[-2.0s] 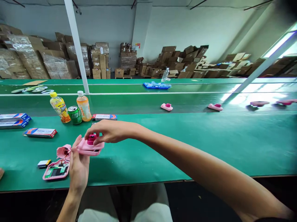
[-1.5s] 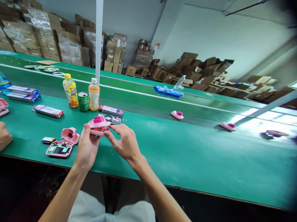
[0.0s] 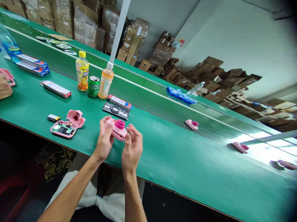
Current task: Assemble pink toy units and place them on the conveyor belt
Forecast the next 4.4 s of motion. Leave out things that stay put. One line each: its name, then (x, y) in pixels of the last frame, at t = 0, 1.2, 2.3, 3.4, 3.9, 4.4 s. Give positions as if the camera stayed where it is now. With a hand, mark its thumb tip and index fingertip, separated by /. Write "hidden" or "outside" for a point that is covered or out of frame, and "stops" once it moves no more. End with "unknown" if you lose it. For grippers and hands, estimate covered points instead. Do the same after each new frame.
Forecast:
pink toy camera: (117, 129) (185, 120) stops
pink toy camera: (67, 126) (80, 130) (117, 140) (118, 141) (108, 146) (108, 146)
small silver battery: (53, 118) (67, 121) (104, 133) (101, 132) (101, 130) (108, 140)
left hand: (111, 121)/(110, 118) (85, 136)/(77, 123) (103, 130)/(103, 127) (104, 131)/(109, 130) (103, 126)/(102, 125) (109, 141)/(109, 137)
right hand: (126, 133)/(124, 128) (160, 111)/(166, 111) (106, 136)/(105, 136) (104, 134)/(100, 135) (168, 203)/(165, 201) outside

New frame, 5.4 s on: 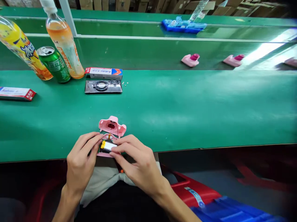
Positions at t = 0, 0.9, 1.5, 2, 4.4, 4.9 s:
pink toy camera: (111, 137) (110, 138) (111, 144) (111, 148) (90, 122) hidden
left hand: (98, 143)/(105, 136) (100, 155)/(105, 144) (103, 155)/(107, 143) (101, 155)/(107, 143) (71, 110)/(93, 106) (85, 141)/(93, 116)
right hand: (114, 151)/(111, 153) (113, 157)/(102, 148) (133, 135)/(129, 134) (82, 112)/(95, 112) (107, 143)/(99, 132) (127, 132)/(128, 128)

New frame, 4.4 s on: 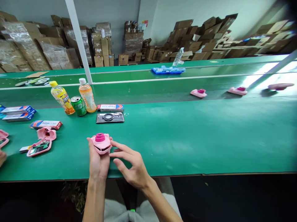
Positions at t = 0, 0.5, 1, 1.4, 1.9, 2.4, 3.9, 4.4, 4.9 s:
pink toy camera: (102, 144) (119, 144) (149, 94) (146, 100) stops
pink toy camera: (42, 143) (42, 143) (46, 139) (86, 152) (91, 162) stops
small silver battery: (25, 149) (25, 149) (47, 153) (66, 157) (78, 153) (76, 148) (71, 148) (81, 148) (94, 156)
left hand: (88, 136)/(102, 133) (98, 157)/(102, 140) (52, 141)/(42, 134) (91, 163)/(81, 149) (72, 155)/(72, 151) (82, 151)/(81, 144) (70, 149)/(77, 143) (78, 151)/(76, 146) (93, 161)/(93, 151)
right hand: (113, 161)/(107, 152) (126, 152)/(128, 150) (146, 95)/(157, 92) (148, 123)/(150, 116) (80, 150)/(76, 147) (75, 149)/(75, 152) (105, 172)/(104, 171) unknown

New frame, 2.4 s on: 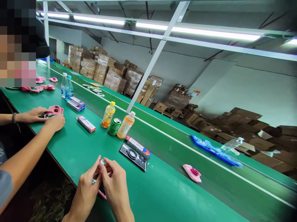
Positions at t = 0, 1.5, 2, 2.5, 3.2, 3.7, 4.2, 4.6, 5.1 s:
pink toy camera: (101, 188) (101, 188) (101, 188) (101, 188) (108, 189) (111, 191) (111, 191) (111, 190) (113, 192)
small silver battery: (102, 162) (100, 157) (109, 163) (114, 181) (108, 182) (108, 187) (109, 189) (110, 187) (115, 199)
left hand: (105, 170)/(103, 160) (99, 160)/(100, 156) (102, 167)/(98, 158) (107, 188)/(112, 177) (100, 183)/(108, 180) (100, 185)/(105, 187) (97, 200)/(109, 190) (98, 200)/(106, 195) (102, 201)/(107, 194)
right hand: (102, 163)/(98, 164) (109, 212)/(108, 208) unknown

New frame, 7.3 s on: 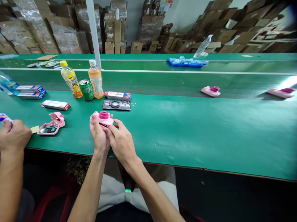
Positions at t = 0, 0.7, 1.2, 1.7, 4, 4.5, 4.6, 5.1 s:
pink toy camera: (103, 120) (111, 127) (154, 90) (236, 90) stops
pink toy camera: (51, 126) (51, 126) (82, 130) (101, 133) (127, 147) stops
small battery with yellow backing: (35, 129) (35, 129) (61, 131) (79, 132) (110, 139) stops
right hand: (106, 128)/(103, 126) (113, 137)/(116, 133) (153, 88)/(157, 90) (160, 98)/(164, 97) unknown

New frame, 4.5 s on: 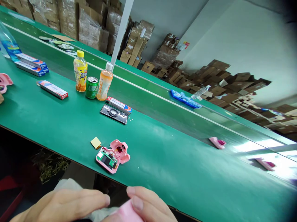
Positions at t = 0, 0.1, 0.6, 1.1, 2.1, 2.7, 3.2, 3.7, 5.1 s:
pink toy camera: (112, 157) (112, 157) (112, 157) (112, 157) (112, 157) (112, 157) (112, 157) (112, 157) (104, 152)
small battery with yellow backing: (96, 142) (96, 142) (96, 142) (98, 146) (100, 143) (98, 139) (90, 132) (98, 139) (100, 158)

